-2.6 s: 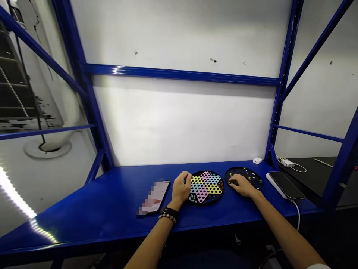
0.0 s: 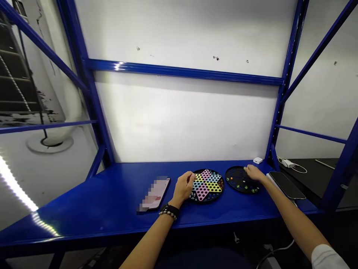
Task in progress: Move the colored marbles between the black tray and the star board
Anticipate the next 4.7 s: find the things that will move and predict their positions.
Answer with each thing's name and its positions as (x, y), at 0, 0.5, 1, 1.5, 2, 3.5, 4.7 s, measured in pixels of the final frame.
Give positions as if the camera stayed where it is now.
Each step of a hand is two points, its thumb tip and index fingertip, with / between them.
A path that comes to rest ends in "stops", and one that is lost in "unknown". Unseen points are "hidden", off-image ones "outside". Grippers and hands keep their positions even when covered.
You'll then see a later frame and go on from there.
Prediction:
colorful star game board: (206, 184) (206, 184) (206, 184) (207, 185) (208, 190) (209, 190) (212, 190)
handful of yellow marbles: (248, 170) (247, 167) (245, 168) (209, 167) (203, 172) (211, 169) hidden
left hand: (194, 174)/(193, 181) (194, 174)/(194, 182) (192, 173)/(193, 180) (190, 182)/(193, 177) (192, 183)/(198, 180) (201, 173)/(205, 175) (211, 181)/(210, 172)
right hand: (246, 167)/(247, 171) (244, 164)/(245, 167) (241, 165)/(244, 167) (204, 166)/(209, 169) (199, 171)/(204, 174) (210, 170)/(208, 171) (264, 181)/(258, 180)

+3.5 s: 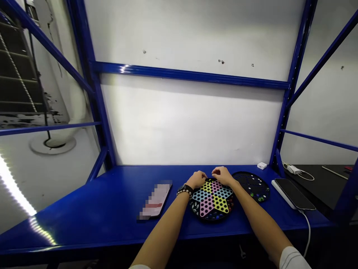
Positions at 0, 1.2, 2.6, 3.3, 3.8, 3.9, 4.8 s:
handful of green marbles: (259, 198) (259, 198) (254, 191) (241, 186) (239, 174) (243, 172) (243, 174)
left hand: (204, 179)/(208, 180) (214, 187)/(214, 178) (215, 187)/(216, 180) stops
right hand: (214, 175)/(212, 176) (270, 189)/(264, 187) (245, 184)/(251, 193) (237, 184)/(238, 187) (237, 172)/(237, 172) (242, 170)/(242, 170) (238, 172)/(240, 170)

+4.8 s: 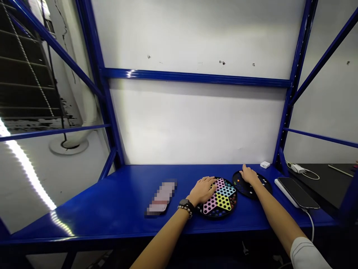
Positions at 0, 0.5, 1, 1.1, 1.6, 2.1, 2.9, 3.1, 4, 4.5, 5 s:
handful of green marbles: (244, 172) (248, 167) (235, 179) (235, 180) (235, 175) (226, 180) (225, 181) (223, 177) (194, 183) hidden hidden
left hand: (217, 185)/(217, 180) (216, 185)/(217, 180) (216, 184)/(217, 180) (216, 184)/(217, 180) (209, 177)/(212, 175) (218, 192)/(220, 184) (181, 185)/(184, 186) (191, 183)/(194, 182) (191, 179)/(195, 180) (194, 181)/(197, 181) (198, 185)/(201, 184)
right hand: (241, 171)/(243, 169) (246, 160)/(245, 165) (231, 177)/(234, 181) (232, 179)/(233, 182) (232, 171)/(232, 177) (223, 178)/(223, 181) (224, 179)/(224, 183) (221, 174)/(221, 180) (190, 183)/(191, 186) (194, 180)/(197, 179) (227, 164)/(224, 168)

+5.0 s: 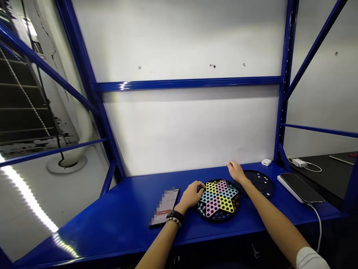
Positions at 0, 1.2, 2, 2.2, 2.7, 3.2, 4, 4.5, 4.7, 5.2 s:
round black tray with printed back: (255, 184) (255, 184) (255, 184) (255, 184) (255, 184) (255, 184) (255, 184) (255, 184) (253, 185) (239, 173)
orange marble: hidden (239, 182) (231, 179) (230, 182) (226, 181) (215, 179) hidden hidden hidden hidden
right hand: (228, 165)/(227, 169) (240, 184)/(239, 185) (231, 180)/(230, 180) (231, 183)/(230, 183) (226, 181)/(226, 182) (214, 178)/(214, 179) (222, 177)/(219, 174) (251, 188)/(253, 191) (246, 195)/(249, 196) (249, 157)/(251, 163)

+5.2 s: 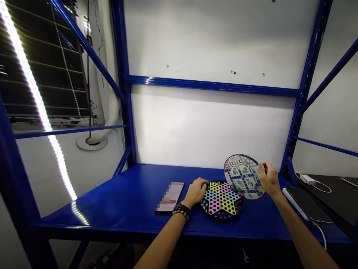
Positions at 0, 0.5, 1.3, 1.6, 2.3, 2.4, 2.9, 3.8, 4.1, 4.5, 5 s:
round black tray with printed back: (245, 177) (218, 197) (220, 199) (220, 198) (219, 198) (220, 199) (220, 199) (239, 174) (255, 172) (259, 192) (259, 191)
right hand: (258, 164)/(258, 170) (229, 174)/(230, 182) (221, 191)/(224, 182) (221, 191)/(223, 182) (226, 186)/(228, 182) (227, 185)/(230, 184) (228, 186)/(231, 186) (260, 165)/(258, 170) (254, 177)/(258, 180) (245, 193)/(243, 194) (236, 201)/(239, 204)

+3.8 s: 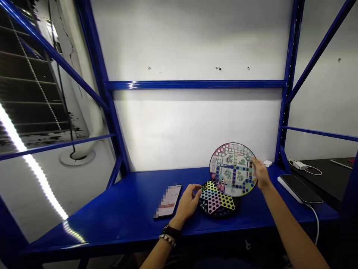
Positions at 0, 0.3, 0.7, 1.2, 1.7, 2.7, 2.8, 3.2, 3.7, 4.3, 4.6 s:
round black tray with printed back: (234, 170) (249, 165) (254, 183) stops
right hand: (253, 158)/(251, 163) (249, 170)/(253, 173) (242, 186)/(240, 188) (233, 195)/(237, 198) (233, 195)/(234, 201) (229, 199)/(232, 200) (229, 199)/(232, 200) (228, 199)/(231, 199) (230, 199)/(230, 202) (230, 198)/(231, 205) (230, 197)/(231, 206)

